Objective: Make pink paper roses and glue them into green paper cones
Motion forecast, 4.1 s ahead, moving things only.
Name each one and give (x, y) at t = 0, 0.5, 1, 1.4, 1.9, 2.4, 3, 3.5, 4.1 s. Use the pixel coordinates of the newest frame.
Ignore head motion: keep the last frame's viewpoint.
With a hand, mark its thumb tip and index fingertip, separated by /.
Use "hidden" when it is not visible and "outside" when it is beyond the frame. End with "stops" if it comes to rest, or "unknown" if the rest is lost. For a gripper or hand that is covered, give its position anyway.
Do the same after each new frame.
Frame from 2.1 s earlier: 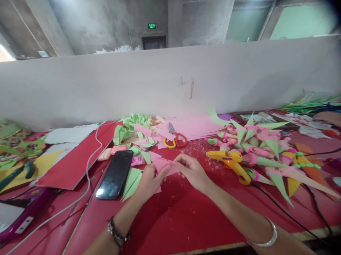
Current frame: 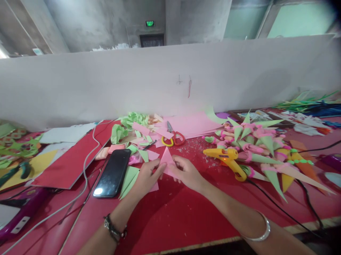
folded pink paper triangle: (168, 162) (161, 159) (168, 170) (171, 165) (170, 164) (168, 164) (171, 159) (170, 158) (170, 155)
left hand: (165, 164)/(160, 176) (159, 160)/(155, 170) (163, 162)/(158, 175) (167, 165)/(158, 177) (164, 162)/(160, 179) (161, 159)/(158, 178) (169, 165)/(163, 175) (167, 164)/(165, 176) (167, 163)/(163, 177)
right hand: (168, 164)/(168, 169) (167, 175)/(165, 153) (167, 170)/(168, 170) (170, 162)/(172, 158) (170, 161)/(172, 173) (169, 170)/(162, 168) (172, 160)/(176, 162) (170, 159)/(172, 159) (170, 159)/(171, 169)

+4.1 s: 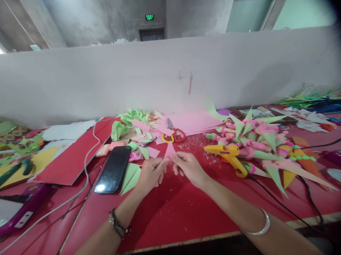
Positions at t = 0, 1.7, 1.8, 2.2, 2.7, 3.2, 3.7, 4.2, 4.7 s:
folded pink paper triangle: (170, 152) (172, 153) (172, 152) (167, 170) stops
folded pink paper triangle: (154, 183) (154, 183) (154, 183) (153, 179) (153, 175) (142, 157) (138, 136) (150, 148) (161, 150)
thin wooden stick: hidden (164, 169) (164, 169) (164, 169) (164, 169) (174, 164) (180, 151) (176, 155) (178, 160)
right hand: (170, 155)/(172, 165) (175, 152)/(179, 163) (175, 152)/(179, 164) (169, 168)/(171, 169) (172, 159)/(170, 156) (181, 157)/(179, 155) (188, 144)/(187, 147) (183, 151)/(184, 155) (176, 162)/(172, 159)

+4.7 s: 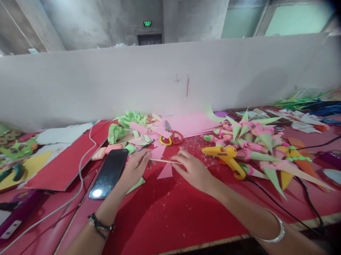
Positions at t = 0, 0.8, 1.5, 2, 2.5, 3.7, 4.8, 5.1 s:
folded pink paper triangle: (158, 153) (169, 158) (172, 158) (173, 159) (173, 164) (175, 165) (173, 166) (174, 167)
thin wooden stick: (173, 162) (177, 168) (176, 170) (174, 168) (175, 168) (179, 171) stops
left hand: (150, 153)/(153, 160) (161, 163)/(168, 155) (164, 161)/(164, 176) (166, 163)/(167, 165) (166, 163)/(165, 172) (166, 168)/(166, 177) (167, 165)/(165, 175) (165, 169)/(159, 178)
right hand: (174, 165)/(169, 162) (171, 167)/(170, 170) (171, 167)/(171, 174) (173, 164)/(171, 168) (171, 169)/(165, 168) (172, 170)/(167, 180) (171, 171)/(167, 178) (170, 173)/(168, 181)

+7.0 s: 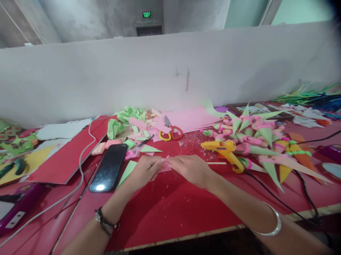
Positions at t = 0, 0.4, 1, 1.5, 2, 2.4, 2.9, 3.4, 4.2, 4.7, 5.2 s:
folded pink paper triangle: (166, 169) (166, 169) (166, 169) (161, 156) (167, 157) (169, 158) (166, 158) (165, 157) (168, 156) stops
folded pink paper triangle: (167, 161) (166, 161) (154, 150) (154, 152) (154, 155) stops
thin wooden stick: (198, 163) (200, 161) (184, 162) (179, 155) (183, 165) (184, 166) (181, 164) (174, 164) stops
left hand: (164, 159)/(155, 174) (164, 156)/(160, 171) (150, 152)/(145, 157) (166, 159)/(166, 165) (171, 166)/(171, 171) (173, 165)/(173, 178) (170, 163)/(171, 175) (169, 161)/(161, 175) (163, 159)/(155, 178) stops
right hand: (171, 166)/(169, 165) (174, 163)/(170, 161) (169, 164)/(165, 162) (173, 155)/(171, 152) (171, 162)/(169, 140) (169, 161)/(167, 145) (170, 162)/(167, 160) (169, 164)/(170, 169) (170, 163)/(177, 170) (170, 164)/(174, 171) (169, 164)/(162, 160)

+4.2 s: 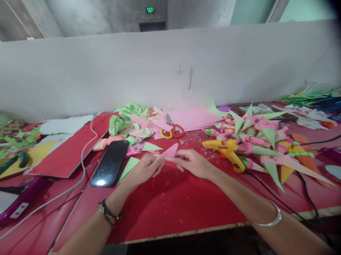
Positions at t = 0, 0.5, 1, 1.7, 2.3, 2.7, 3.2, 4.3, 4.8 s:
folded pink paper triangle: (170, 152) (171, 154) (173, 153) (174, 155) (174, 158) (173, 160) (172, 160) (174, 159) (176, 159)
thin wooden stick: (175, 161) (175, 162) (175, 161) (176, 162) (176, 162) (181, 164) (184, 163) (184, 163) (180, 163)
left hand: (165, 156)/(156, 174) (164, 155)/(157, 173) (165, 155)/(157, 173) (160, 152)/(155, 171) (167, 156)/(159, 176) (166, 157)/(166, 173) (166, 156)/(165, 171) (166, 154)/(162, 170) (168, 158)/(164, 172)
right hand: (172, 160)/(178, 168) (172, 162)/(175, 169) (170, 161)/(163, 157) (171, 160)/(174, 171) (170, 161)/(170, 174) (171, 161)/(171, 164) (168, 164)/(169, 162) (170, 162)/(167, 160) (172, 163)/(174, 176)

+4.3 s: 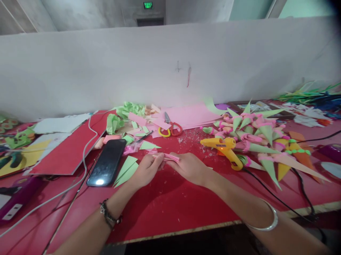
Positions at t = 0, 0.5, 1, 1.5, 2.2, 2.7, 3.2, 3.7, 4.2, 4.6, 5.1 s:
folded pink paper triangle: (171, 157) (173, 157) (168, 161) (170, 155) (162, 157) (165, 160) (165, 160) (166, 158) (166, 158) stops
thin wooden stick: (181, 161) (177, 162) (190, 164) (176, 160) (193, 169) hidden hidden hidden hidden (194, 165) (192, 167)
left hand: (163, 153)/(159, 169) (165, 157)/(162, 171) (162, 150)/(160, 168) (161, 151)/(161, 163) (159, 149)/(156, 165) (161, 152)/(157, 167) (125, 147)/(117, 137) (132, 141)/(127, 131) (162, 150)/(159, 163) (163, 150)/(158, 167) (163, 151)/(156, 169)
right hand: (167, 161)/(164, 159) (169, 162)/(171, 174) (172, 162)/(162, 155) (169, 159)/(171, 171) (171, 162)/(163, 155) (166, 161)/(167, 167) (167, 162)/(168, 162) (166, 160)/(167, 164) (167, 160)/(168, 166) (169, 162)/(170, 162) (167, 162)/(170, 165)

